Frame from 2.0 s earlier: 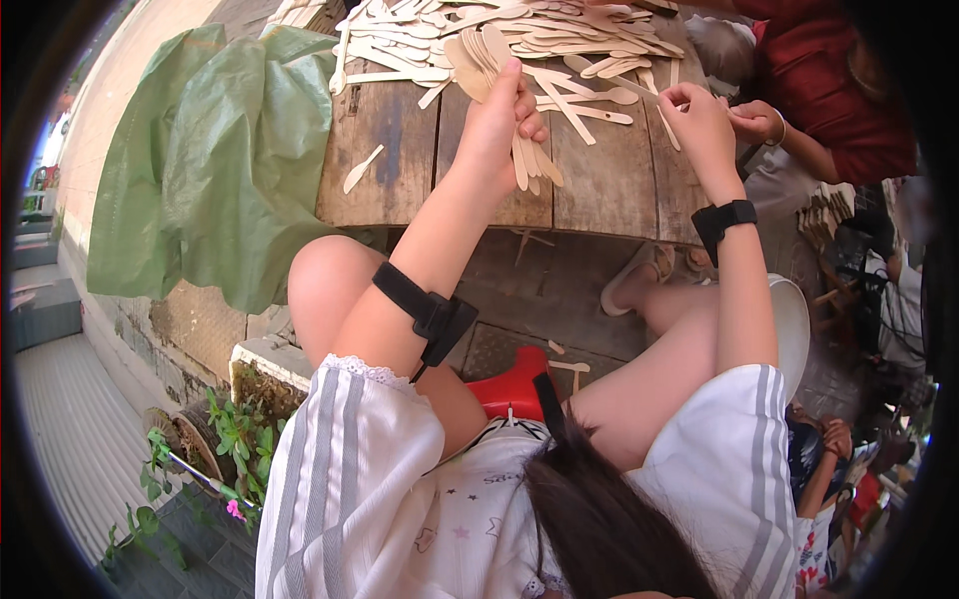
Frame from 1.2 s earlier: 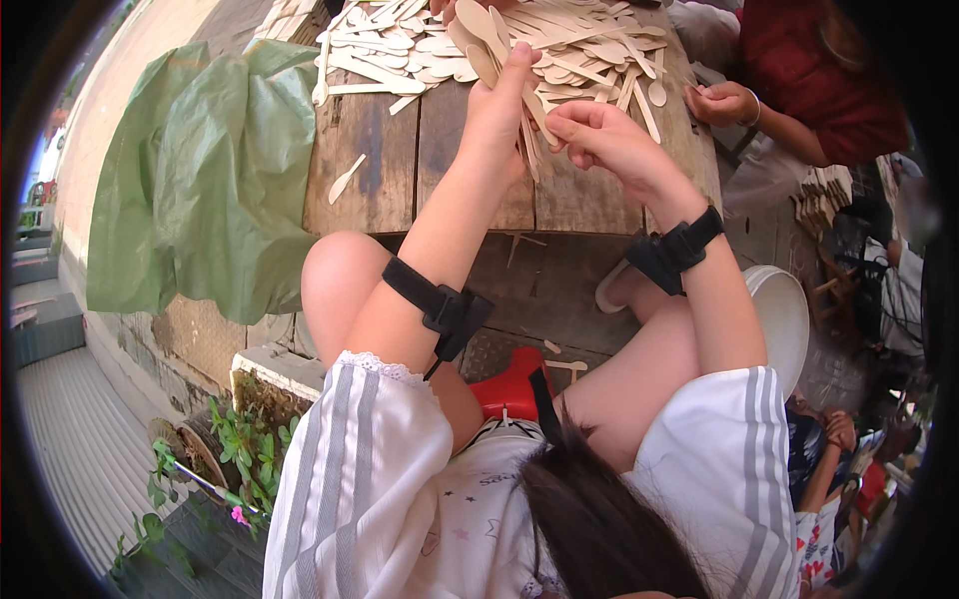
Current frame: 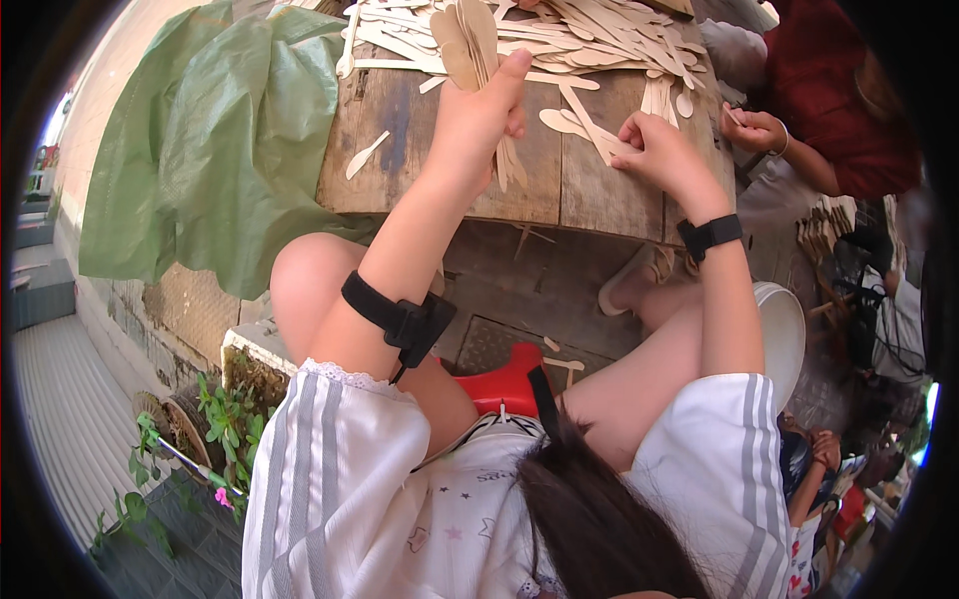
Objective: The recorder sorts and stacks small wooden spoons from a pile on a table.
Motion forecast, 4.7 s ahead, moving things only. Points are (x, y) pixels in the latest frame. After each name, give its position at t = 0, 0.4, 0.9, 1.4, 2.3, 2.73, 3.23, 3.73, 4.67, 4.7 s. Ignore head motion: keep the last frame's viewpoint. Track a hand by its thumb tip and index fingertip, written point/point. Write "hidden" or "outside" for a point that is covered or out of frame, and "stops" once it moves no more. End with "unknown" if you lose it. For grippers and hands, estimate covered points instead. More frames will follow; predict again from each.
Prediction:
bundle of wooden spoons: (482, 87) (507, 90) (509, 96) (527, 91) (534, 105) (550, 123) (527, 111) (536, 105) (560, 111) (558, 110)
flat wooden stick: (586, 126) (586, 153) stops
wooden spoon: (584, 132) (591, 138) (620, 103) (559, 85) hidden hidden hidden hidden hidden hidden
wooden spoon: (611, 141) (619, 158) (659, 127) (599, 157) (617, 117) (551, 123) hidden hidden hidden hidden
wooden spoon: hidden hidden hidden hidden hidden hidden (673, 123) (666, 112) (595, 91) (593, 91)
left hand: (533, 58)/(511, 77) (555, 71)/(541, 84) (555, 72)/(542, 86) (574, 78)/(571, 84) (556, 62)/(568, 82) (564, 85)/(584, 103) (559, 75)/(557, 81) (575, 82)/(568, 102) (613, 94)/(613, 105) (607, 89)/(610, 99)
right hand: (617, 157)/(629, 138) (619, 168)/(630, 162) (660, 118)/(656, 117) (594, 128)/(589, 129) (631, 110)/(626, 98) (588, 132)/(574, 120) (700, 91)/(688, 82) (639, 127)/(663, 133) (607, 145)/(608, 159) (618, 140)/(617, 153)

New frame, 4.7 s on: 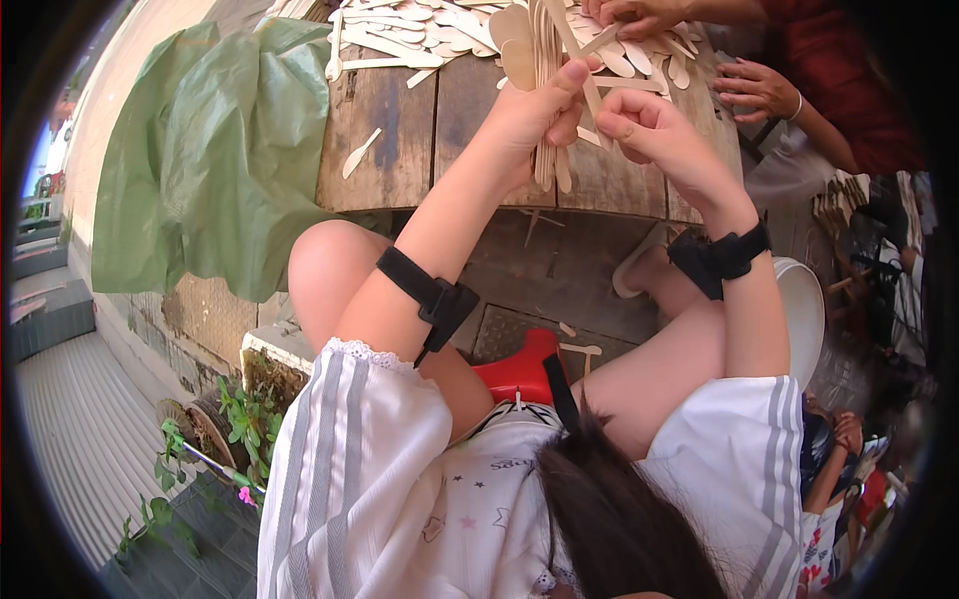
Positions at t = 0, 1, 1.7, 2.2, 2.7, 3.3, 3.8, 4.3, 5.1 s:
bundle of wooden spoons: (542, 90) (521, 79) (497, 92) (520, 84) (488, 84) (524, 92) (510, 93) (514, 95) (558, 129)
wooden spoon: hidden (619, 106) (598, 59) (539, 69) hidden hidden hidden hidden hidden
wooden spoon: hidden hidden hidden hidden (597, 98) (565, 88) hidden hidden hidden
wooden spoon: hidden hidden hidden hidden hidden hidden hidden (670, 128) (580, 132)
left hand: (588, 63)/(596, 74) (542, 26)/(556, 37) (521, 45)/(526, 67) (538, 45)/(566, 61) (494, 38)/(506, 56) (545, 46)/(564, 71) (523, 44)/(539, 59) (539, 50)/(546, 60) (599, 100)/(601, 113)
right hand: (607, 114)/(609, 128) (719, 139)/(708, 109) (628, 80)/(631, 85) (561, 64)/(574, 86) (598, 100)/(597, 91) (572, 67)/(556, 76) (579, 62)/(589, 80) (679, 134)/(683, 126) (600, 112)/(613, 99)

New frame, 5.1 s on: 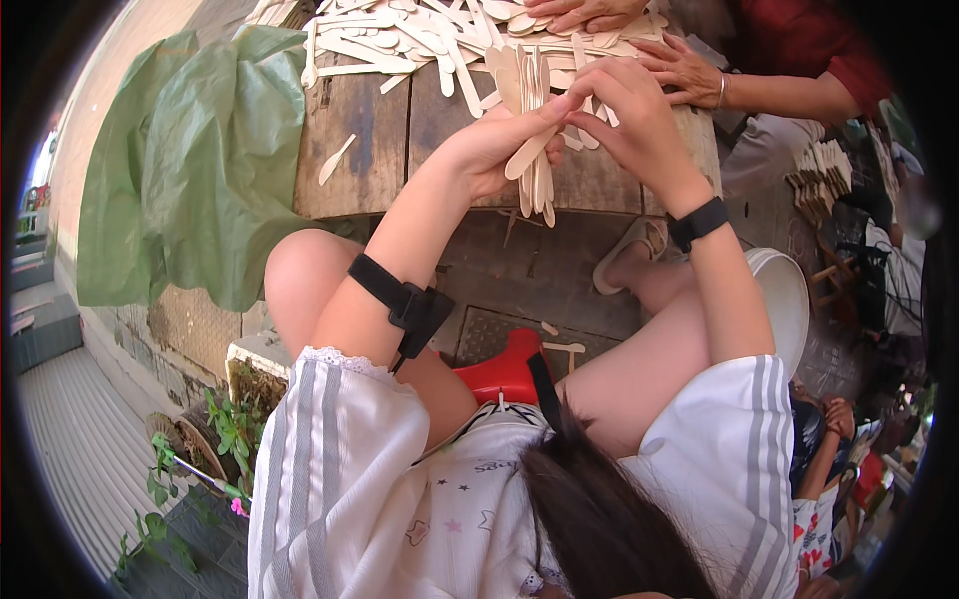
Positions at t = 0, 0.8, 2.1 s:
bundle of wooden spoons: (529, 129) (502, 94) (490, 92)
wooden spoon: (584, 93) (584, 93) (563, 109)
left hand: (569, 98)/(572, 111) (539, 63)/(535, 76) (525, 63)/(522, 59)
right hand: (571, 110)/(583, 96) (611, 130)/(637, 138) (586, 140)/(601, 128)

